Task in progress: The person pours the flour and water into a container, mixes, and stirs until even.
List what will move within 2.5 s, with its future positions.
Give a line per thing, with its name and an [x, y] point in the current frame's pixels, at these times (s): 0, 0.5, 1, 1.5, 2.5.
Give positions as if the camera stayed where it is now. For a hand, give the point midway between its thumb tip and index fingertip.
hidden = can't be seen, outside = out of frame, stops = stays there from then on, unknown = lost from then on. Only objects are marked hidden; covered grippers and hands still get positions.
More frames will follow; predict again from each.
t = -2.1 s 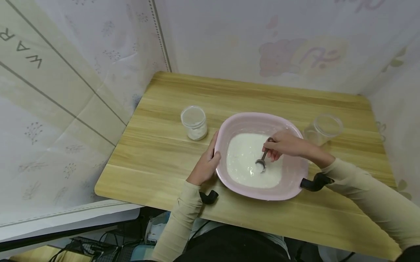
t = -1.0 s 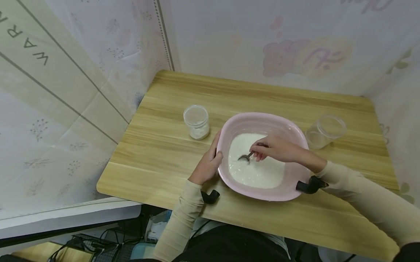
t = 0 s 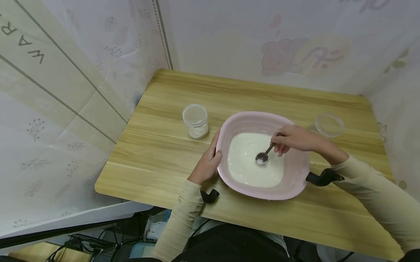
metal spoon: [268, 151] [273, 137] [247, 136] [257, 138] hidden
right hand: [267, 144] [270, 132] [247, 131] [258, 130] unknown

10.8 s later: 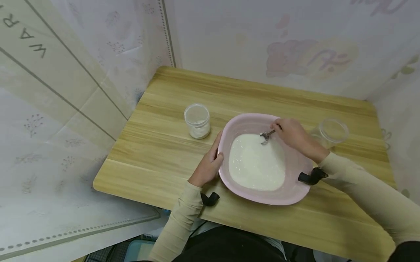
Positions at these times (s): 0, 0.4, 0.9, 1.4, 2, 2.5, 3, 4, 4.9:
metal spoon: [270, 134] [281, 142] [268, 136] [282, 146] [259, 172] [260, 138] [287, 168] [259, 135] [247, 134]
right hand: [268, 126] [280, 141] [276, 135] [292, 150] [260, 169] [264, 140] [284, 161] [264, 136] [251, 133]

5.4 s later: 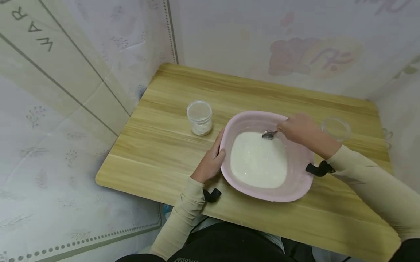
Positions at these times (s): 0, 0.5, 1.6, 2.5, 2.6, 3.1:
metal spoon: [272, 133] [287, 164] [291, 156] [248, 135] [249, 134] hidden
right hand: [278, 132] [283, 159] [293, 152] [253, 134] [254, 132] unknown

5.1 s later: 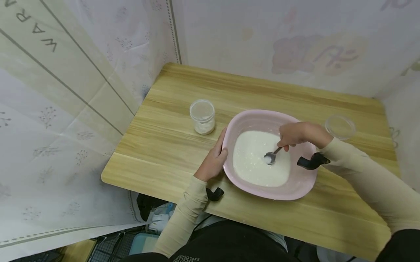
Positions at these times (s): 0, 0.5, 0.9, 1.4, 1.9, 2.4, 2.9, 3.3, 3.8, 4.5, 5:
metal spoon: [275, 153] [256, 165] [250, 139] [289, 150] [252, 168] [269, 134] [292, 166] [254, 159] [252, 134] [251, 134] [243, 154]
right hand: [278, 149] [259, 160] [257, 140] [287, 143] [255, 163] [274, 136] [286, 160] [259, 156] [259, 136] [262, 132] [246, 151]

